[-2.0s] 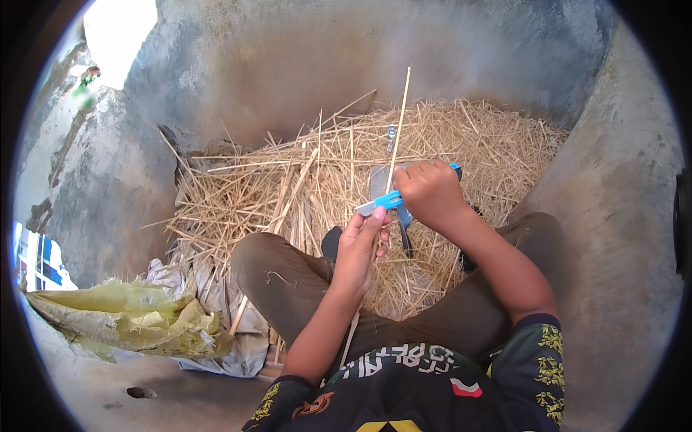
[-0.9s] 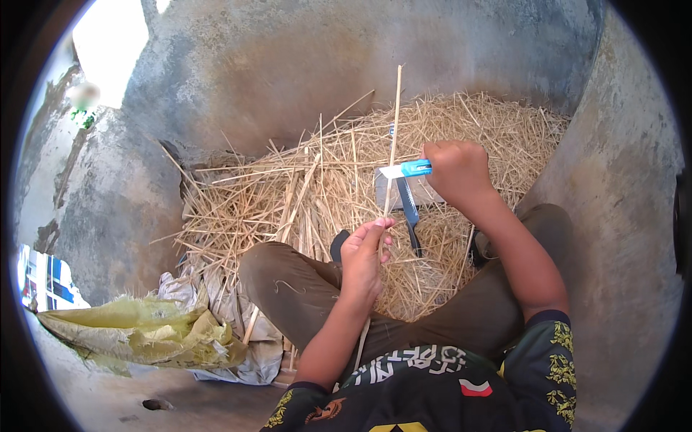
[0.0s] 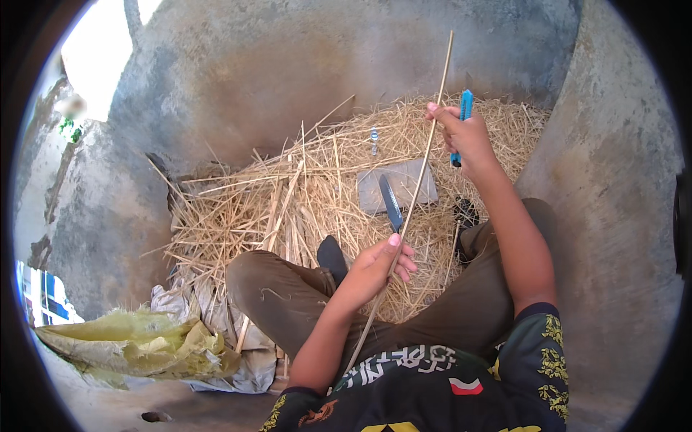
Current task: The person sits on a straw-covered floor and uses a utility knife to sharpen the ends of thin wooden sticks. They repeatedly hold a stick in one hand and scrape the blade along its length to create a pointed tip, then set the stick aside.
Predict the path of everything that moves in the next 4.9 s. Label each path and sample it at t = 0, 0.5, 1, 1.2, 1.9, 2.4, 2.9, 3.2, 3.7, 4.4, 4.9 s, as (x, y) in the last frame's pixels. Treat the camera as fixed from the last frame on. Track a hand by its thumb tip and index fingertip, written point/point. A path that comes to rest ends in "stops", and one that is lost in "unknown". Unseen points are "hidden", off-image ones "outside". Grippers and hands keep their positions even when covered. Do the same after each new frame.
thin wooden stick: (409, 218) (410, 204) (354, 200) (358, 198) (370, 204) (357, 204) (366, 202) (374, 209) (385, 232) (373, 236) (372, 219)
blue utility knife: (464, 121) (461, 116) (388, 201) (389, 195) (399, 182) (386, 189) (397, 192) (411, 149) (440, 122) (428, 142) (420, 147)
left hand: (396, 237)/(412, 255) (398, 238)/(408, 251) (359, 222)/(367, 229) (362, 225)/(367, 232) (372, 232)/(369, 238) (363, 233)/(359, 241) (369, 235)/(366, 243) (374, 248)/(371, 256) (369, 305)/(368, 307) (349, 315)/(352, 321) (366, 280)/(367, 287)
right hand: (431, 106)/(430, 121) (445, 111)/(446, 109) (380, 191)/(394, 198) (387, 186)/(394, 193) (407, 182)/(409, 184) (394, 181)/(397, 182) (400, 184)/(403, 187) (413, 151)/(418, 154) (437, 129)/(445, 132) (434, 146)/(436, 148) (419, 155)/(423, 156)

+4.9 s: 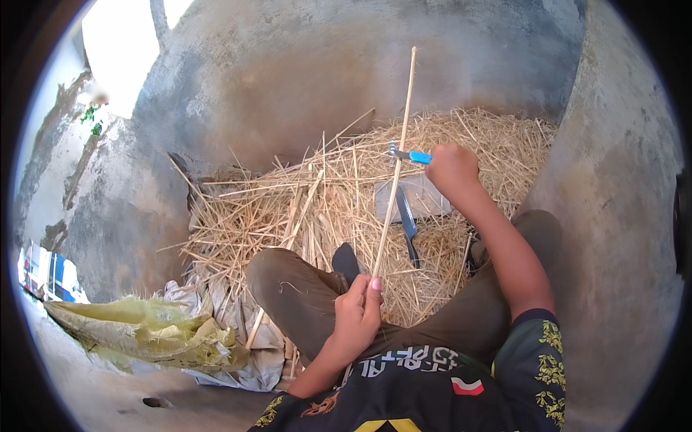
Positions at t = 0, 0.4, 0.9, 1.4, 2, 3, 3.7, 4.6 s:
thin wooden stick: (386, 225) (392, 229) (397, 247) (407, 241) (414, 241) (441, 249) (433, 245) (416, 238)
blue utility knife: (432, 160) (440, 140) (473, 126) (479, 129) (538, 123) (545, 133) (550, 125) (506, 126)
left hand: (377, 281)/(378, 288) (380, 293)/(381, 303) (365, 321)/(365, 330) (368, 326)/(364, 332) (367, 328)/(365, 334) (376, 329)/(370, 329) (375, 328)/(369, 329) (370, 327)/(369, 335)
right hand: (432, 167)/(436, 169) (446, 146)/(448, 148) (473, 135)/(474, 137) (471, 132)/(478, 137) (519, 115)/(514, 123) (534, 105)/(523, 105) (534, 101)/(525, 101) (491, 121)/(495, 130)

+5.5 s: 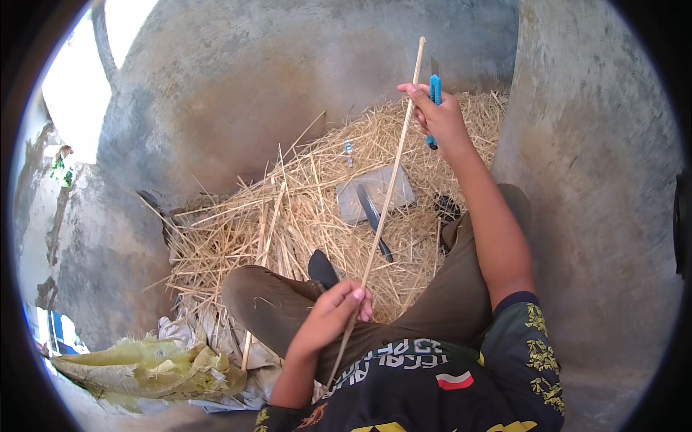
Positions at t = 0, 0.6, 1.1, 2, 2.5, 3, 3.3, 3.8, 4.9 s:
thin wooden stick: (378, 235) (341, 212) (357, 219) (353, 228) (365, 225) (381, 233) (347, 222) (374, 228) (364, 220)
blue utility knife: (435, 106) (369, 183) (386, 114) (390, 122) (408, 89) (444, 85) (383, 136) (413, 89) (396, 89)
left hand: (359, 285)/(370, 293) (340, 210)/(350, 221) (356, 224)/(366, 235) (353, 234)/(362, 244) (364, 240)/(372, 251) (378, 247)/(383, 261) (347, 234)/(352, 252) (365, 253)/(370, 274) (357, 251)/(363, 275)
right hand: (406, 90)/(399, 100) (355, 172)/(372, 182) (381, 119)/(388, 124) (383, 125)/(385, 122) (409, 92)/(416, 93) (429, 87)/(437, 96) (372, 133)/(390, 144) (405, 92)/(414, 103) (390, 90)/(400, 98)

